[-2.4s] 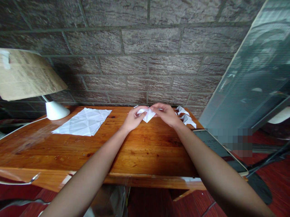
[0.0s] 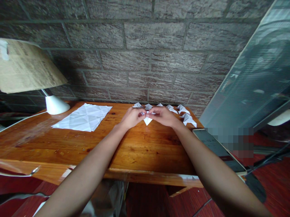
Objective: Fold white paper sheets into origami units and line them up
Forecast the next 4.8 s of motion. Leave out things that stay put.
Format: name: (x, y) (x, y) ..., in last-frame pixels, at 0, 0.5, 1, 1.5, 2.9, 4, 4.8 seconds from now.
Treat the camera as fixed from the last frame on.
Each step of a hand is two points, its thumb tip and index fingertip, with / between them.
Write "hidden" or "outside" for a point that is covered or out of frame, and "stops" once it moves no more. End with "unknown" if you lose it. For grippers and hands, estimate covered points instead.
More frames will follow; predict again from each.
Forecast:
white folded origami paper unit: (147, 118) (149, 118) (149, 117) (151, 116) stops
right hand: (147, 116)/(147, 116) (146, 113)/(148, 113) (147, 113)/(147, 112) (150, 111)/(150, 111) (148, 112)/(149, 108) (150, 110)/(149, 109) (149, 114)/(149, 111)

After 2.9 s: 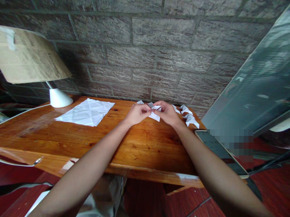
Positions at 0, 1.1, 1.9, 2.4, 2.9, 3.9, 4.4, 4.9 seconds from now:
white folded origami paper unit: (155, 113) (156, 112) (155, 114) (154, 115) (154, 113) (149, 104) (150, 103) (152, 104)
left hand: (151, 112)/(151, 113) (152, 111)/(151, 112) (153, 114)/(152, 111) (153, 111)/(151, 110) (153, 111)/(152, 108) (148, 104)/(144, 104) (148, 104)/(145, 103) (150, 105)/(147, 102)
right hand: (152, 110)/(153, 106) (154, 109)/(153, 107) (153, 112)/(152, 109) (153, 110)/(151, 109) (154, 110)/(152, 105) (153, 106)/(157, 97) (150, 111)/(149, 112) (151, 111)/(153, 112)

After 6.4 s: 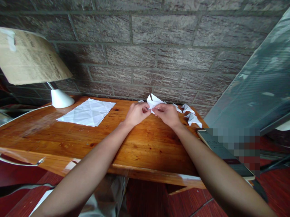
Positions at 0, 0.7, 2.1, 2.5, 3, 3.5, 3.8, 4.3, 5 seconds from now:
white folded origami paper unit: (154, 103) (153, 101) (155, 101) (155, 102) (157, 102) (153, 102) (149, 103) (150, 105) (153, 114)
left hand: (150, 110)/(150, 110) (151, 109)/(151, 108) (152, 110)/(151, 109) (153, 110)/(152, 110) (155, 111)/(153, 108) (150, 106)/(147, 101) (147, 102)/(146, 100) (146, 100)/(146, 101) (152, 107)/(152, 111)

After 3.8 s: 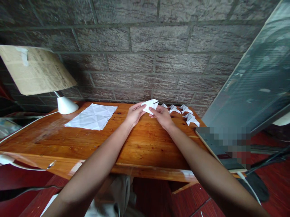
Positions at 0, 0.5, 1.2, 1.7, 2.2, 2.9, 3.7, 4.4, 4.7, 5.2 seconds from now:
white folded origami paper unit: (150, 106) (151, 107) (154, 116) (156, 117) (155, 118) (155, 115) (153, 114) (151, 109) (149, 109) (151, 112)
left hand: (147, 105)/(146, 103) (147, 104)/(147, 104) (153, 110)/(153, 113) (156, 111)/(156, 115) (156, 111)/(155, 114) (157, 114)/(157, 112) (156, 114)/(155, 111) (150, 105)/(151, 106) (151, 110)/(151, 106) (154, 109)/(152, 107)
right hand: (149, 107)/(149, 108) (147, 109)/(149, 108) (155, 109)/(154, 110) (157, 110)/(156, 111) (156, 110)/(155, 114) (156, 111)/(157, 114) (156, 111)/(155, 112) (158, 111)/(155, 111) (155, 112)/(153, 111) (155, 109)/(154, 111)

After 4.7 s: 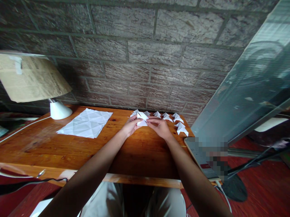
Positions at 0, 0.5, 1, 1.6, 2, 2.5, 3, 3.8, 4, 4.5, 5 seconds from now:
white folded origami paper unit: (142, 119) (144, 122) (145, 124) (144, 125) (145, 125) (141, 119) (143, 116) stops

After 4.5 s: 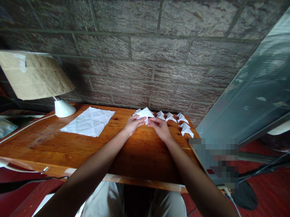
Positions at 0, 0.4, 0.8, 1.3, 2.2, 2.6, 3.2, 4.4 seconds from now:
white folded origami paper unit: (146, 115) (147, 116) (148, 115) (149, 117) (146, 121) (152, 121) (152, 127) (151, 125)
left hand: (147, 118)/(145, 117) (148, 119)/(147, 120) (149, 120)/(147, 119) (148, 118)/(147, 119) (148, 117)/(148, 116) (149, 121)/(151, 114) (148, 127)/(150, 123) (151, 121)/(149, 119)
right hand: (149, 122)/(147, 120) (147, 121)/(146, 123) (147, 121)/(147, 125) (148, 122)/(149, 126) (151, 123)/(149, 122) (155, 117)/(156, 115) (153, 121)/(152, 120) (152, 119)/(151, 118)

